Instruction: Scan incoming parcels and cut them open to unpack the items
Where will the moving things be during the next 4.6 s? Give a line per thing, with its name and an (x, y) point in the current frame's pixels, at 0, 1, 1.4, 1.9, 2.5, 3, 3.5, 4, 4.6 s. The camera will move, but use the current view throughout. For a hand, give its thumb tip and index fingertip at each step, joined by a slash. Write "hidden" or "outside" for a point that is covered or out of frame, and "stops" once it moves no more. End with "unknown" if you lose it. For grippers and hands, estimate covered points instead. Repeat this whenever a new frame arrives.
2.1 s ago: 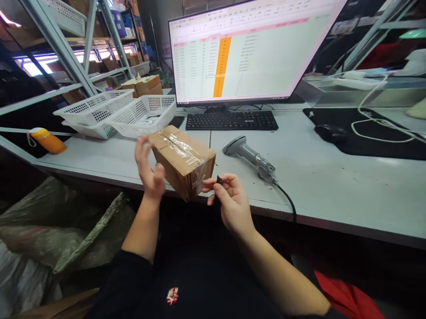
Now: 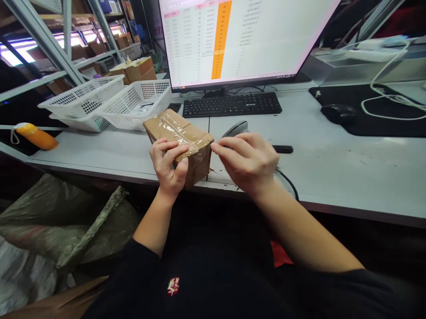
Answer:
taped brown cardboard box: (182, 144) (183, 145) (183, 143) (186, 144) (186, 144) (199, 141) (204, 138) (196, 141) (199, 146)
slim black craft knife: (274, 149) (274, 166) (294, 153) (270, 160) (242, 155) (248, 145) (258, 132) (263, 136) (320, 115)
left hand: (183, 158)/(185, 149) (185, 156)/(187, 148) (185, 158)/(188, 149) (186, 156)/(190, 147) (183, 159)/(184, 151) (193, 167)/(184, 148) (195, 172)/(196, 165) (196, 172)/(196, 162) (191, 172)/(192, 166)
right hand: (218, 150)/(209, 148) (218, 156)/(208, 156) (228, 143)/(218, 141) (215, 156)/(205, 155) (230, 151)/(227, 146) (218, 131)/(210, 129) (195, 155)/(187, 157) (199, 148)/(199, 154) (243, 122)/(236, 127)

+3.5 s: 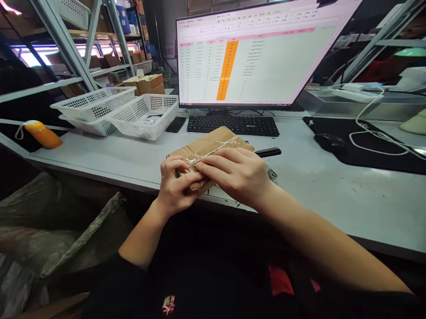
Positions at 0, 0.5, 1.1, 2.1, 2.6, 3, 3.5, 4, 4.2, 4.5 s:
taped brown cardboard box: (212, 152) (204, 155) (206, 160) (201, 172) (209, 162) (214, 168) (213, 162) (213, 164) (212, 166) (212, 170)
slim black craft knife: (265, 153) (269, 158) (317, 144) (303, 171) stops
left hand: (200, 184)/(202, 177) (201, 184)/(202, 175) (196, 184)/(199, 178) (204, 145)/(212, 137) (193, 133)/(201, 131) (206, 149)/(207, 146) (171, 182)/(168, 162) (197, 192)/(169, 157) unknown
right hand: (204, 168)/(195, 169) (207, 162)/(205, 167) (248, 142)/(240, 145) (212, 166)/(211, 158) (227, 174)/(214, 173) (228, 152)/(221, 142) (259, 139)/(241, 133) (240, 153)/(231, 144) (235, 159)/(217, 144) (241, 150)/(227, 129)

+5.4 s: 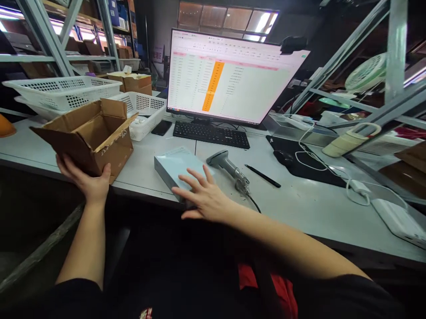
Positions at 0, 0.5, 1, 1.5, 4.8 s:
taped brown cardboard box: (93, 137) (98, 139) (98, 138) (95, 140) (109, 136)
gray handheld barcode scanner: (228, 168) (228, 167) (194, 152) (229, 156) hidden
left hand: (116, 165)/(64, 154) (114, 166)/(70, 155) (112, 165)/(70, 154) (114, 165)/(70, 154) (114, 164)/(69, 141)
right hand: (184, 207)/(175, 185) (223, 160)/(220, 156) (183, 151)/(183, 151) (222, 151)/(219, 151) unknown

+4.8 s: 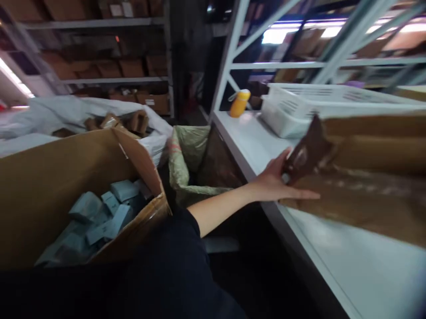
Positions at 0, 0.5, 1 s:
left hand: (320, 203)/(295, 148) (208, 94)/(202, 92) outside

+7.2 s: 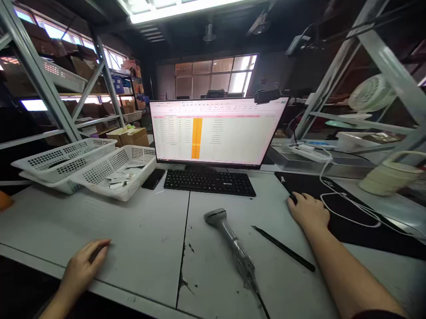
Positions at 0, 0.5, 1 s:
right hand: (291, 196)/(295, 193) (296, 196)/(302, 196) (296, 196)/(306, 196)

